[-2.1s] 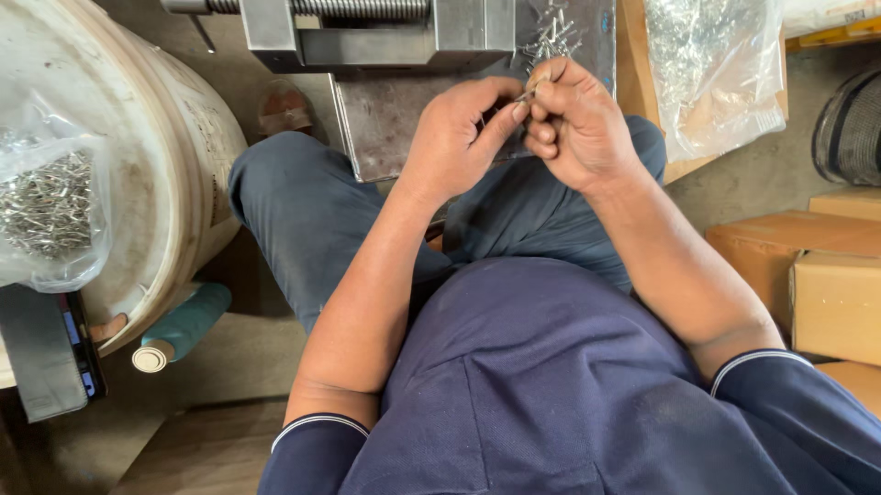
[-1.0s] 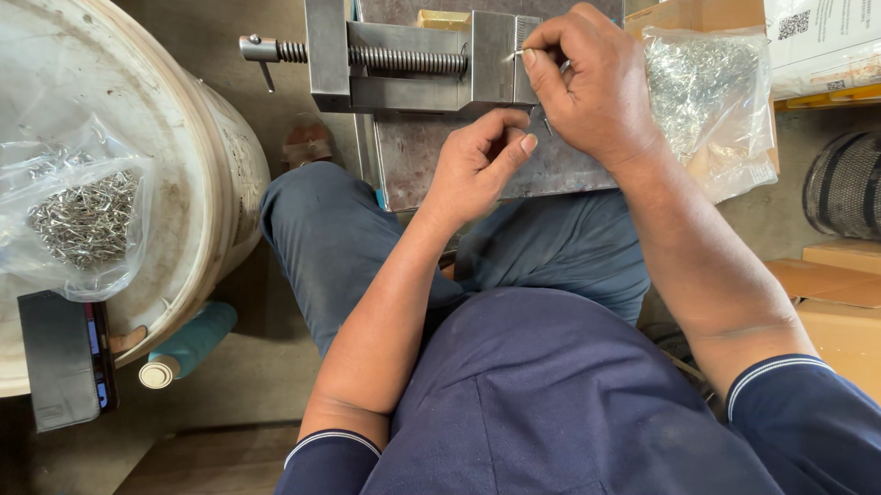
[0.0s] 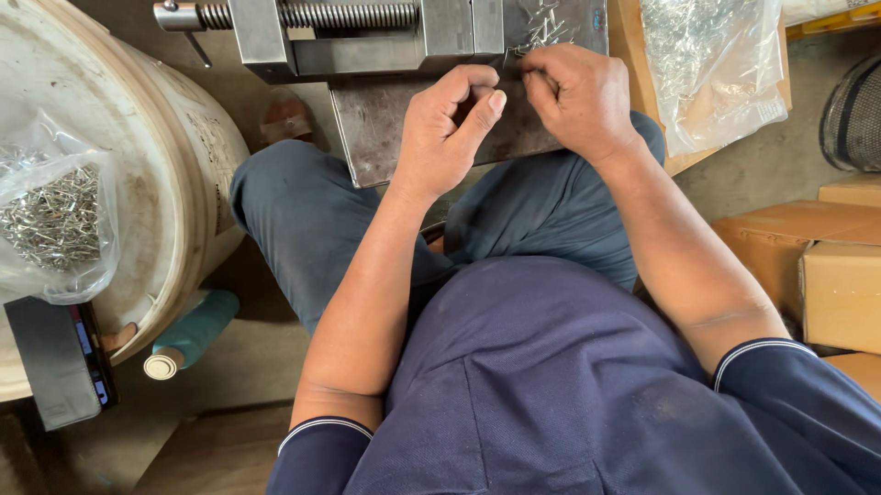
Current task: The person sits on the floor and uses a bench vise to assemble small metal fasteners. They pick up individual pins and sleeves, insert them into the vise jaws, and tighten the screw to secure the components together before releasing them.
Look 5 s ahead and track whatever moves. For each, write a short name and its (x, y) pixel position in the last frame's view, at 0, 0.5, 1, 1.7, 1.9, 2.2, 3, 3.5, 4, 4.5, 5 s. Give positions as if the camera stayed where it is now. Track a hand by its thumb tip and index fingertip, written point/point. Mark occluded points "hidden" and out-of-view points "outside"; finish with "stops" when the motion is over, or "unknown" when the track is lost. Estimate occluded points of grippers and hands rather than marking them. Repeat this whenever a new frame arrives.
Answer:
small metal pin: hidden (523, 66) (515, 102) outside outside hidden hidden hidden hidden hidden hidden
small metal pin: hidden hidden hidden hidden hidden hidden hidden (499, 88) (511, 99) (491, 12) (482, 3)
left hand: (500, 98)/(495, 87) (508, 104)/(502, 87) (509, 112)/(502, 121) (509, 103)/(504, 87) (508, 101)/(505, 85) (504, 100)/(502, 86) (488, 93)/(487, 94) (494, 94)/(490, 96) (504, 109)/(499, 113) (503, 104)/(498, 98) (505, 107)/(498, 96)
right hand: (533, 72)/(527, 69) (532, 71)/(538, 68) (526, 105)/(532, 93) outside outside (518, 5)/outside (513, 110)/(505, 90) (505, 88)/(510, 82) (519, 95)/(522, 89) (506, 5)/(514, 2) outside

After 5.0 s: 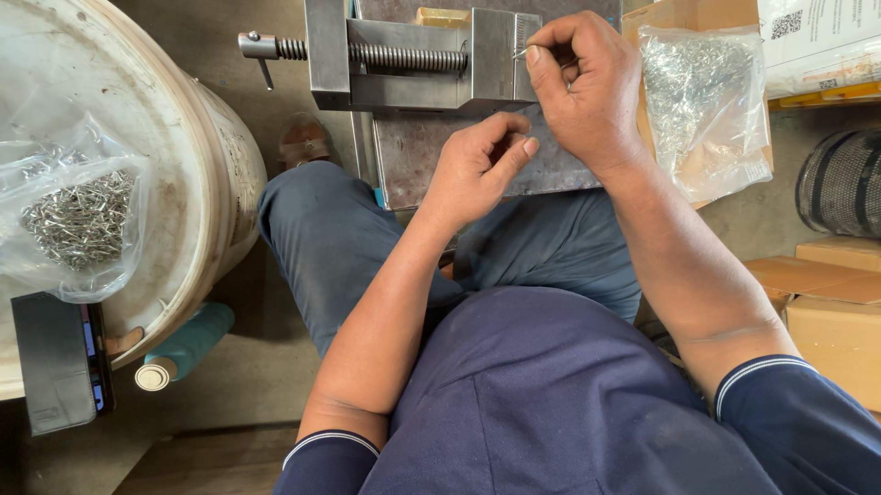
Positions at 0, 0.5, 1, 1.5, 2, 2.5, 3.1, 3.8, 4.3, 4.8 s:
small metal pin: (520, 54) (520, 53) (512, 76) hidden hidden hidden hidden hidden hidden hidden
small metal pin: hidden hidden hidden hidden (547, 128) (537, 138) (529, 66) hidden hidden hidden
left hand: (532, 146)/(525, 135) (533, 146)/(527, 137) (532, 145)/(527, 132) (527, 143)/(523, 132) (532, 143)/(530, 117) (530, 147)/(525, 148) (534, 148)/(529, 139) (523, 134)/(519, 133) (528, 137)/(521, 132) (536, 145)/(529, 131)
right hand: (531, 45)/(541, 46) (535, 46)/(543, 47) (530, 77)/(529, 74) (572, 115)/(574, 109) (552, 129)/(554, 128) (546, 138)/(544, 133) (547, 69)/(551, 69) (553, 123)/(552, 113) (536, 148)/(542, 140) (545, 127)/(553, 125)

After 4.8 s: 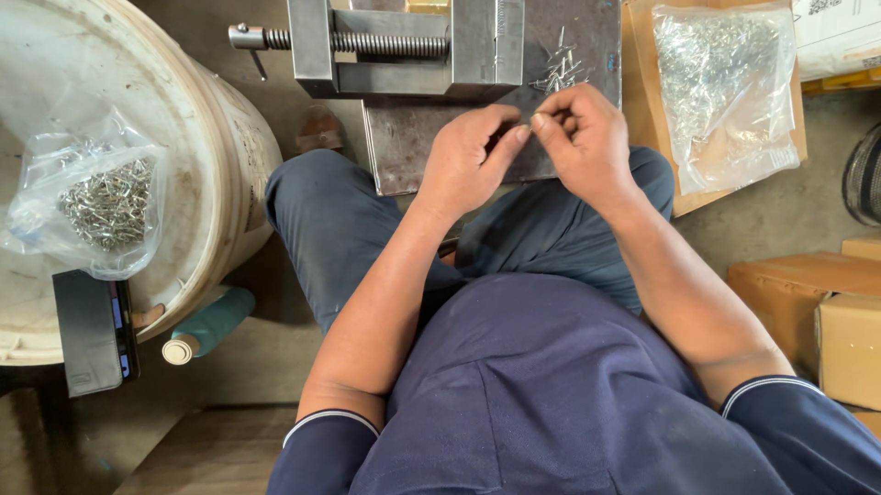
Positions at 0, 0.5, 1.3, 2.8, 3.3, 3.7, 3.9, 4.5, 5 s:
small metal pin: (529, 121) (524, 123) (500, 48) hidden hidden hidden hidden hidden hidden
small metal pin: hidden hidden hidden (541, 127) (521, 134) (519, 124) (516, 78) (500, 52) (494, 57)
left hand: (523, 132)/(517, 119) (521, 132)/(513, 141) (523, 133)/(516, 112) (507, 129)/(504, 122) (519, 146)/(508, 130) (519, 135)/(520, 134) (496, 116)/(502, 105) (509, 124)/(506, 116) (508, 124)/(503, 116)
right hand: (536, 113)/(544, 112) (532, 120)/(538, 115) (505, 43)/(516, 43) (550, 121)/(552, 107) (526, 120)/(533, 117) (530, 122)/(532, 118) (528, 75)/(536, 71) (507, 48)/(521, 48) (510, 58)/(511, 54)

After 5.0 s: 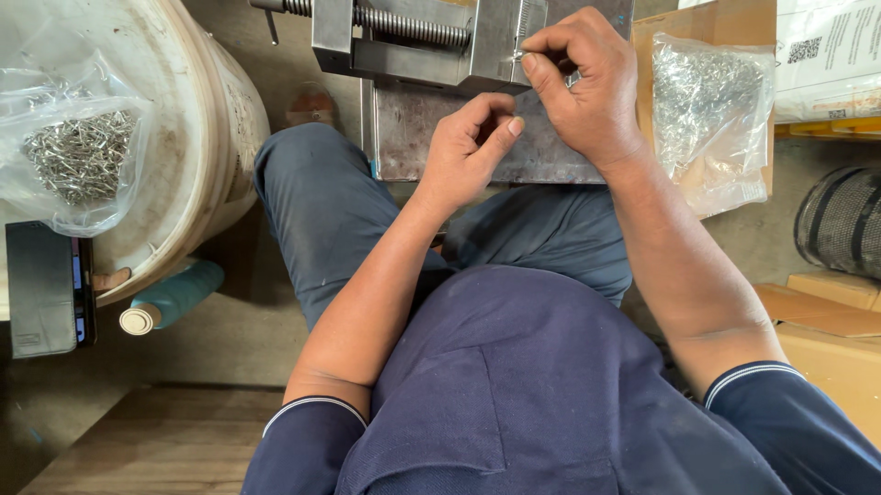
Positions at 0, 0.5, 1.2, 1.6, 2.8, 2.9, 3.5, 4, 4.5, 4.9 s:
small metal pin: hidden hidden (552, 120) (535, 139) (535, 132) (535, 132) (543, 123) (522, 74) (516, 73) (516, 124)
left hand: (519, 124)/(514, 116) (516, 131)/(511, 120) (520, 132)/(514, 121) (531, 144)/(531, 132) (527, 135)/(525, 139) (528, 134)/(526, 138) (515, 126)/(518, 134) (505, 119)/(509, 134) stops
right hand: (532, 58)/(535, 54) (564, 134)/(567, 128) (555, 128)/(561, 129) (553, 130)/(549, 139) (547, 131)/(549, 126) (550, 132)/(550, 128) (563, 122)/(562, 121) (537, 71)/(543, 73) (534, 75)/(536, 71) (524, 131)/(530, 125)

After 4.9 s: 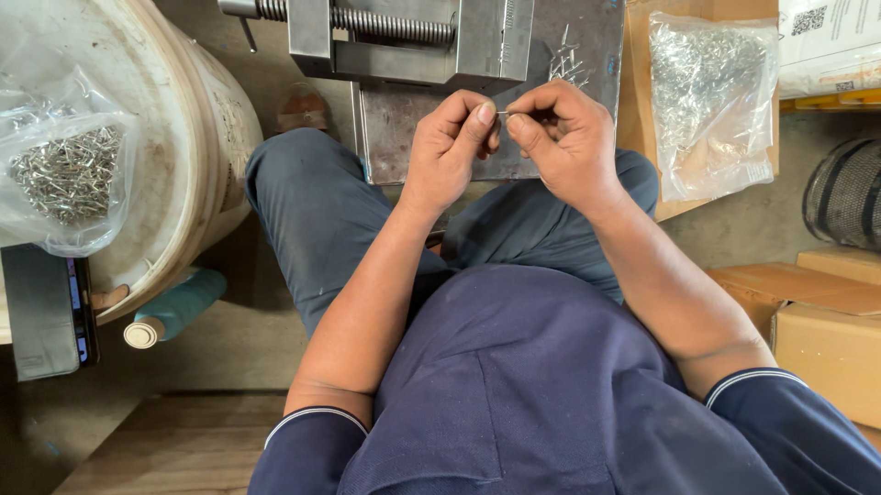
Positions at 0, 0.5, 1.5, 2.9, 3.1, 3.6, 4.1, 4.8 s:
small metal pin: (504, 113) (516, 71) hidden hidden hidden hidden hidden hidden
small metal pin: hidden hidden hidden hidden hidden (544, 121) (545, 118) (513, 122)
left hand: (487, 107)/(495, 123) (486, 107)/(495, 102) (500, 115)/(502, 109) (513, 132)/(509, 117) (514, 132)/(509, 117) (514, 132)/(510, 118) (514, 129)/(508, 118) (504, 128)/(502, 136)
right hand: (512, 120)/(518, 114) (529, 65)/(544, 72) (556, 56)/(557, 47) (551, 128)/(560, 108) (548, 125)/(555, 110) (553, 122)/(552, 116) (547, 117)/(554, 114) (516, 132)/(521, 123)

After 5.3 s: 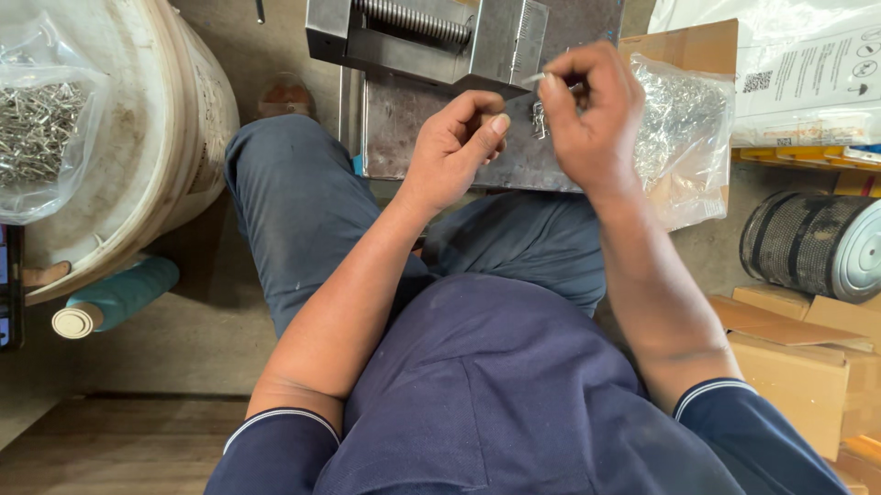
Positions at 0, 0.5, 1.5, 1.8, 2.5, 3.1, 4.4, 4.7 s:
small metal pin: hidden hidden (546, 129) (537, 131) (544, 133) (530, 135) (523, 153) (522, 146)
left hand: (503, 123)/(505, 114) (508, 128)/(507, 117) (506, 133)/(506, 117) (510, 137)/(508, 120) (511, 137)/(510, 121) (527, 147)/(528, 131) (524, 168)/(511, 176) (513, 136)/(509, 154)
right hand: (549, 75)/(556, 80) (533, 62)/(542, 66) (547, 138)/(562, 139) (544, 135)/(559, 138) (555, 138)/(560, 130) (539, 129)/(548, 131) (532, 149)/(537, 150) (533, 142)/(541, 143)

